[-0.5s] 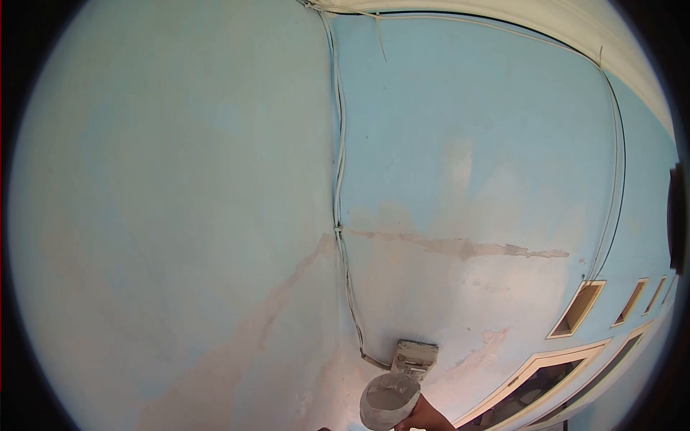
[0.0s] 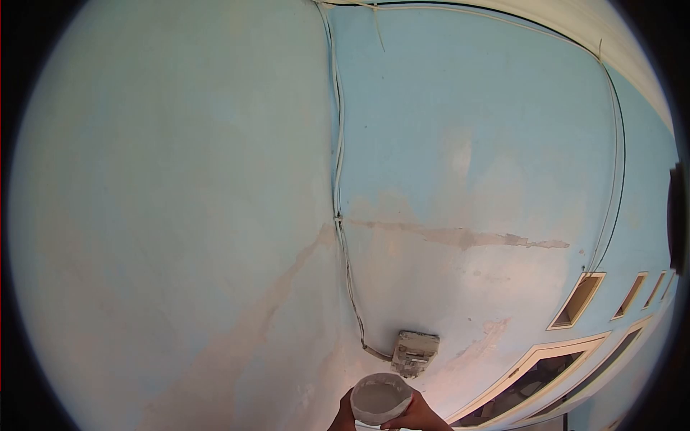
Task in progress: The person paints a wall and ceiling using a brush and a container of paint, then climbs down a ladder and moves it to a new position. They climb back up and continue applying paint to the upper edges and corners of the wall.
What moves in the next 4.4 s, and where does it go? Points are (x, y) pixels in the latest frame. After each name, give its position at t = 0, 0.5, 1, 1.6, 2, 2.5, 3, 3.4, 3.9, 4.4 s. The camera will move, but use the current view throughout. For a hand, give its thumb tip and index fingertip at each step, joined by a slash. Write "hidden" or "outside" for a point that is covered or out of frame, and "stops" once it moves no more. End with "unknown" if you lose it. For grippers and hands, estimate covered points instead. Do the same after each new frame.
cut plastic paint container: (381, 401) (383, 402) (380, 398) (378, 398) (381, 401) (386, 399) (392, 400) (395, 398) (393, 389) (387, 384)
paintbrush with orange-tipped handle: hidden (415, 404) (419, 418) (438, 379) (465, 373) (412, 377) (396, 379) (402, 378) (432, 353) (443, 339)
left hand: outside/(366, 388) (403, 426)/(388, 389) (398, 417)/(385, 388) (389, 421)/(369, 381) (388, 423)/(368, 381) (393, 420)/(374, 380) (400, 422)/(380, 377) (404, 420)/(383, 376) (404, 412)/(379, 368) (401, 406)/(374, 362)
right hand: (382, 428)/(377, 381) (388, 430)/(385, 381) (407, 411)/(403, 384) (454, 369)/(453, 363) (528, 362)/(531, 339) (431, 378)/(450, 353) (405, 386)/(406, 366) (411, 385)/(412, 364) (459, 333)/(467, 315) (474, 316)/(478, 299)

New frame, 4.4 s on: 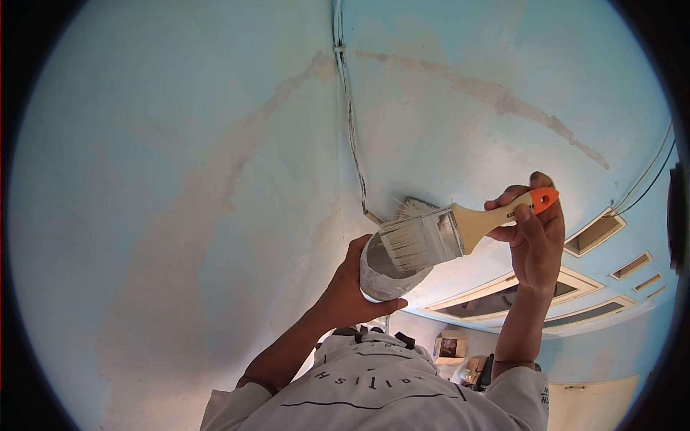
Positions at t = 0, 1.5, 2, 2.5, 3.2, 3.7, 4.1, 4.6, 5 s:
cut plastic paint container: (390, 272) (391, 255) (390, 246) (391, 242) (403, 229) (405, 216) (395, 226) (381, 240) (362, 242)
paintbrush with orange-tipped handle: (474, 224) (482, 210) (484, 209) (487, 210) (475, 240) (567, 128) hidden hidden hidden
left hand: (405, 305)/(376, 237) (415, 294)/(368, 217) (405, 285)/(366, 213) (404, 283)/(371, 205) (414, 282)/(382, 202) (424, 270)/(382, 198) (417, 278)/(371, 206) (413, 299)/(359, 217) (394, 297)/(340, 220)
right hand: (523, 202)/(528, 181) (538, 191)/(528, 184) (540, 194)/(534, 183) (554, 200)/(550, 180) (493, 289)/(498, 274) (590, 200)/(615, 172) unknown

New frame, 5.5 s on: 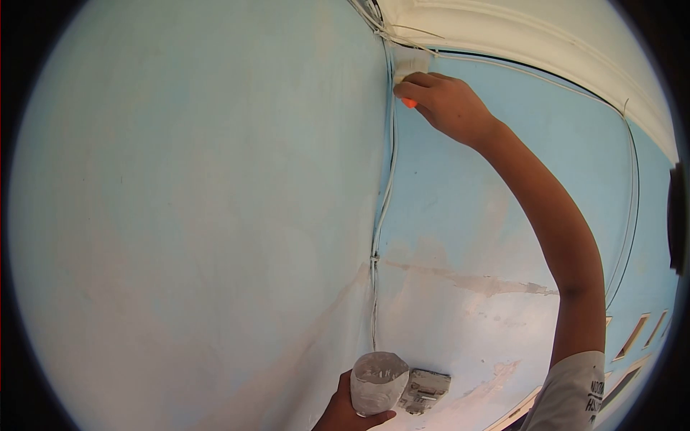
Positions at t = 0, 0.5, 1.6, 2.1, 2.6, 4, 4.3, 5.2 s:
cut plastic paint container: (378, 384) (382, 385) (375, 384) (377, 382) (379, 383) (378, 387) (378, 386) (392, 388)
paintbrush with orange-tipped handle: (410, 75) (408, 159) (417, 185) (430, 132) (426, 138) (429, 274) (441, 243) (448, 150)
right hand: (418, 99)/(403, 91) (426, 155)/(415, 150) (426, 204)/(408, 200) (442, 163)/(420, 155) (442, 166)/(423, 155) (436, 300)/(421, 297) (454, 252)/(443, 243) (457, 168)/(443, 157)

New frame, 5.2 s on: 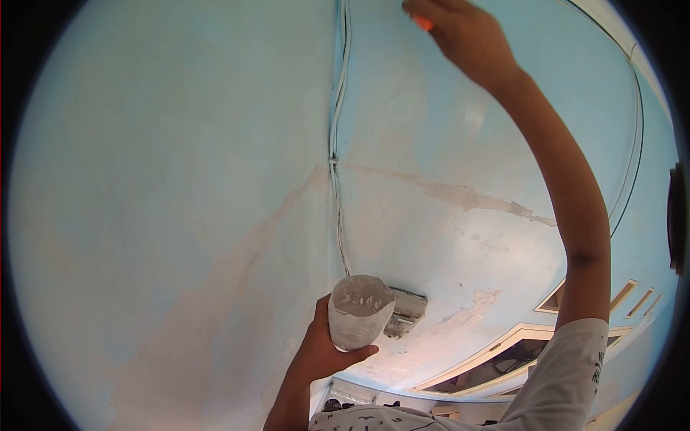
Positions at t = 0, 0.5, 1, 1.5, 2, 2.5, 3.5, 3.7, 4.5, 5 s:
cut plastic paint container: (360, 312) (344, 297) (347, 292) (344, 294) (348, 302) (351, 306) (385, 339) (384, 334) (391, 307) (375, 305)
paintbrush with orange-tipped handle: (418, 16) (406, 11) (413, 53) (386, 43) outside (436, 201) (407, 324) (403, 320) (439, 292) (415, 280)
left hand: (378, 350)/(340, 293) (365, 333)/(327, 281) (370, 328)/(334, 278) (365, 329)/(333, 279) (368, 339)/(335, 289) (369, 342)/(333, 286) (400, 366)/(375, 306) (399, 364)/(374, 304) (400, 346)/(375, 285) (387, 344)/(355, 287)
right hand: (430, 38)/(412, 23) (416, 19)/(408, 8) (422, 47)/(413, 39) (400, 47)/(390, 39) outside (457, 211)/(454, 195) (420, 349)/(413, 325) (418, 346)/(411, 324) (449, 327)/(455, 311) (437, 303)/(435, 278)

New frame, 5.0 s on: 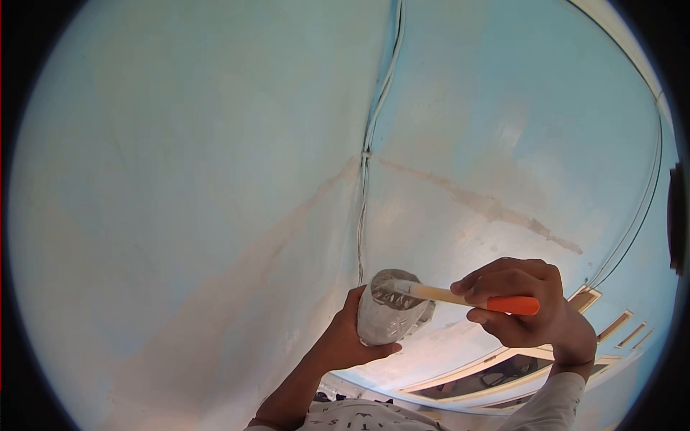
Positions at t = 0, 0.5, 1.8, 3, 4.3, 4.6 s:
cut plastic paint container: (394, 308) (373, 303) (343, 307) (349, 307) (367, 323) (370, 311)
paintbrush with orange-tipped handle: (447, 295) (458, 51) (375, 73) (394, 116) (408, 170) outside
left hand: (400, 348)/(375, 287) (385, 343)/(355, 286) (357, 344)/(322, 289) (366, 343)/(332, 292) (387, 356)/(349, 308) (390, 344)/(354, 300)
right hand: (464, 319)/(468, 296) (478, 30)/(478, 32) (369, 61)/(375, 52) (403, 143)/(392, 133) (425, 165)/(411, 156) outside

